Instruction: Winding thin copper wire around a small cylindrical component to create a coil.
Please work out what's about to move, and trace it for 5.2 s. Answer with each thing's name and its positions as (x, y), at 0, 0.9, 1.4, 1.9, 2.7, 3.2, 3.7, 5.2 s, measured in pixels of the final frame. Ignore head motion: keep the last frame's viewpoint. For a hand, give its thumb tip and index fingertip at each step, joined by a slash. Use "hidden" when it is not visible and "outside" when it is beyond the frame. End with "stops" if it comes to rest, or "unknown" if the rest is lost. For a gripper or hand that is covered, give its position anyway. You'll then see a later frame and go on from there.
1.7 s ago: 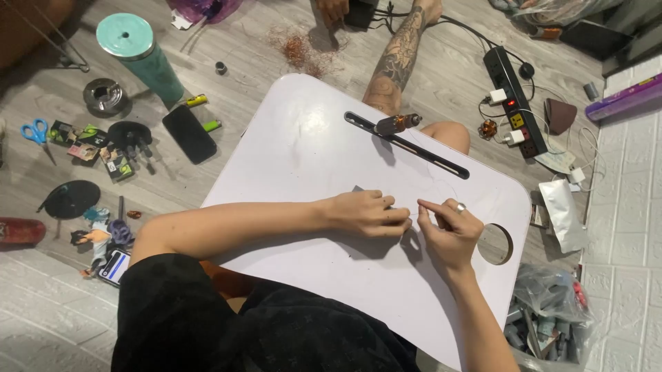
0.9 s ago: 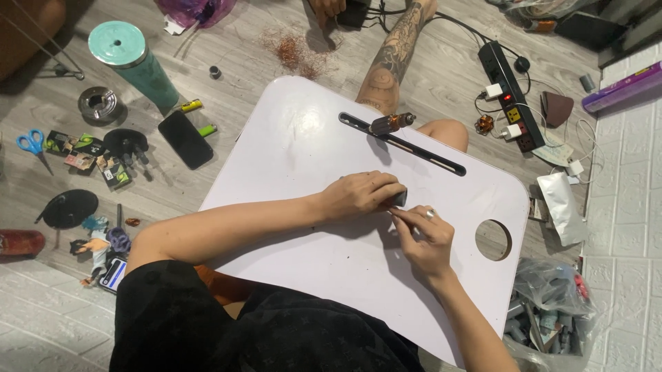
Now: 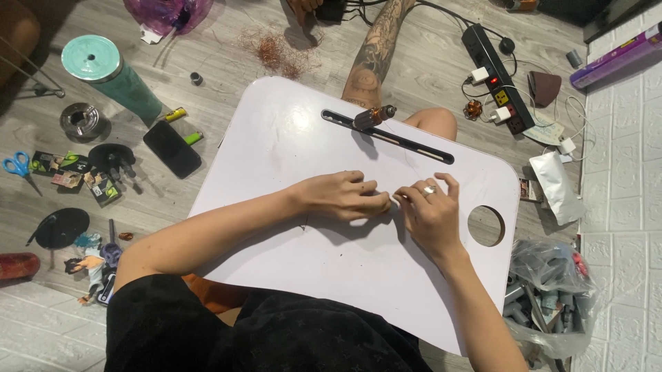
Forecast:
gray plastic tube with copper wire coil: (374, 199) (390, 194) (386, 200) (389, 196) (384, 191) (366, 151) (412, 54) (341, 101)
left hand: (379, 206)/(382, 203) (383, 201)/(400, 182) (379, 200)/(393, 190) (377, 192)/(388, 177) (385, 201)/(404, 172) (379, 156)/(382, 135) (441, 38)/(441, 37) (363, 114)/(361, 94)
right hand: (397, 190)/(399, 195) (382, 207)/(406, 170) (379, 213)/(392, 189) (384, 207)/(399, 182) (394, 197)/(404, 177) (407, 189)/(428, 161) (399, 199)/(419, 164) (407, 100)/(403, 96)

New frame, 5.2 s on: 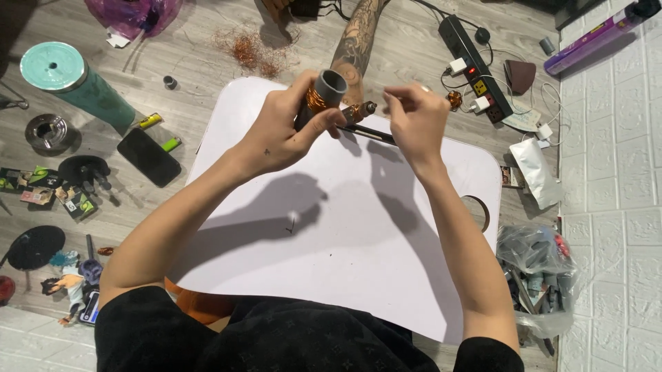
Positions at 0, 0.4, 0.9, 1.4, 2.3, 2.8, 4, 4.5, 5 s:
gray plastic tube with copper wire coil: (318, 103) (270, 89) (214, 75) (259, 94) (181, 82) (182, 94) (311, 115) (356, 187) (360, 194)
left hand: (341, 115)/(338, 95) (282, 79)/(289, 50) (208, 68)/(222, 33) (268, 87)/(273, 55) (148, 90)/(154, 31) (149, 100)/(168, 51) (333, 116)/(335, 112) (373, 195)/(365, 170) (379, 208)/(384, 180)
right hand: (386, 96)/(382, 93) (357, 125)/(356, 125) (348, 101)/(347, 86) (384, 94)/(381, 98) (344, 129)/(340, 131) (373, 75)/(368, 74) (423, 167)/(420, 165) (395, 206)/(403, 172) (376, 200)/(377, 206)

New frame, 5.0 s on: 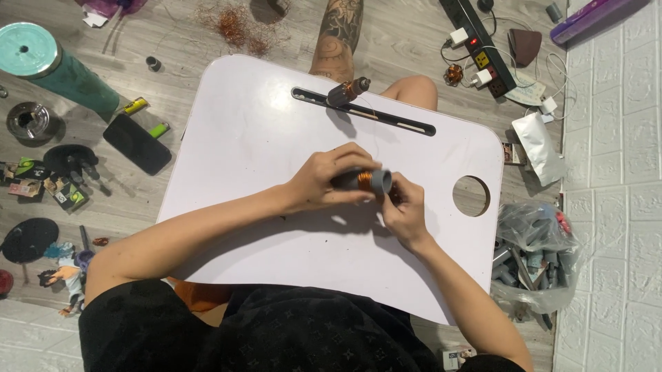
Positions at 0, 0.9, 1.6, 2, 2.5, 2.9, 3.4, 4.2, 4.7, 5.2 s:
gray plastic tube with copper wire coil: (354, 181) (354, 197) (358, 187) (346, 197) (348, 151) (356, 150) (349, 141) (326, 108) (341, 58) (379, 61)
left hand: (373, 195)/(378, 165) (360, 217)/(367, 186) (369, 205)/(377, 179) (345, 202)/(361, 184) (358, 149)/(366, 133) (368, 159)/(374, 129) (349, 143)/(364, 122) (340, 118)/(325, 79) (340, 47)/(343, 35) (387, 65)/(388, 43)
right hand: (371, 187)/(371, 193) (372, 193)/(369, 193) (377, 190)/(374, 194) (370, 184)/(369, 188) (369, 185)/(367, 185) (374, 185)/(388, 173) (360, 191)/(373, 162) (367, 186)/(377, 158) (368, 189)/(378, 157) (368, 189)/(375, 163)

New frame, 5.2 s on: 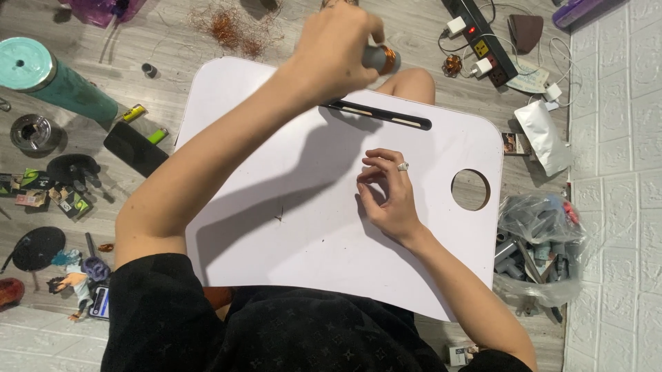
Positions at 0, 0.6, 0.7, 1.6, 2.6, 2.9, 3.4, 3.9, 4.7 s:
gray plastic tube with copper wire coil: (366, 57) (320, 102) (309, 92) (345, 54) (338, 95) (331, 85) (322, 53) (332, 89) (333, 92)
left hand: (374, 61)/(374, 38) (320, 110)/(324, 86) (310, 97)/(310, 75) (359, 47)/(346, 46) (342, 94)/(346, 72) (342, 92)/(337, 59) (341, 61)/(320, 24) (349, 99)/(336, 59) (351, 100)/(341, 66)
right hand: (361, 187)/(366, 161) (359, 186)/(360, 163) (359, 186)/(359, 163) (358, 187)/(358, 164) (356, 169)/(363, 130) (343, 102)/(342, 80) (359, 65)/(357, 54) (366, 70)/(373, 54) (363, 82)/(370, 76)

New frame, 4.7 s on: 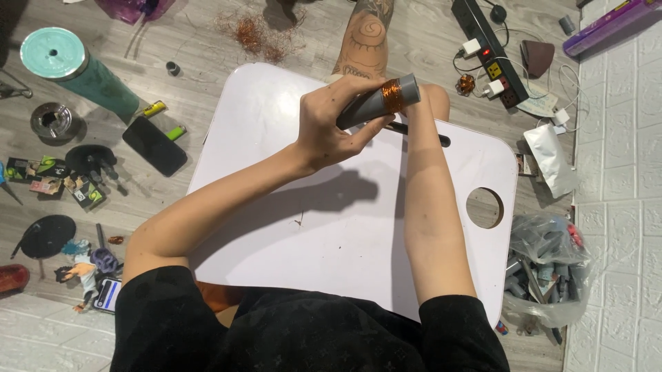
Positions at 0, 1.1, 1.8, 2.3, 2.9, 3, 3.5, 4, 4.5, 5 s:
gray plastic tube with copper wire coil: (374, 104) (359, 83) (350, 79) (357, 86) (350, 77) (348, 76) (342, 68) (349, 74) (357, 85) (377, 102)
left hand: (391, 113)/(386, 81) (379, 96)/(363, 57) (370, 90)/(353, 52) (376, 97)/(358, 59) (368, 88)/(350, 50) (368, 87)/(350, 49) (364, 76)/(344, 44) (369, 81)/(351, 47) (375, 95)/(361, 66) (386, 113)/(380, 87)
right hand: (386, 95)/(394, 89) (416, 80)/(388, 69) (396, 102)/(398, 106) (384, 128)/(388, 127) (401, 84)/(404, 91) (403, 99)/(402, 103) (410, 98)/(406, 106) (403, 123)/(399, 123) (400, 104)/(403, 105) (380, 89)/(387, 86)

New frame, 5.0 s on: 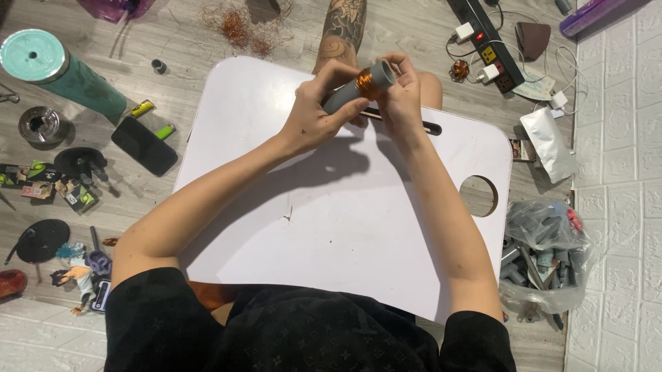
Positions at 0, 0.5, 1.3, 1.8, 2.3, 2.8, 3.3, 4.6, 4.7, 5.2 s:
gray plastic tube with copper wire coil: (356, 90) (359, 94) (309, 43) (272, 54) (290, 55) (219, 52) (333, 56) (357, 76) (360, 76) (357, 86)
left hand: (367, 101)/(359, 73) (370, 108)/(366, 84) (313, 55)/(313, 26) (262, 53)/(266, 12) (284, 61)/(289, 24) (181, 44)/outside (340, 66)/(338, 47) (362, 83)/(372, 71) (362, 81)/(374, 72) (365, 98)/(371, 83)
right hand: (362, 76)/(369, 73) (374, 53)/(379, 59) (365, 110)/(372, 107) (350, 86)/(345, 84) (386, 72)/(383, 70) (357, 90)/(348, 94) (376, 59)/(370, 52) (376, 77)/(373, 60) (376, 89)/(372, 64) (380, 68)/(380, 64)

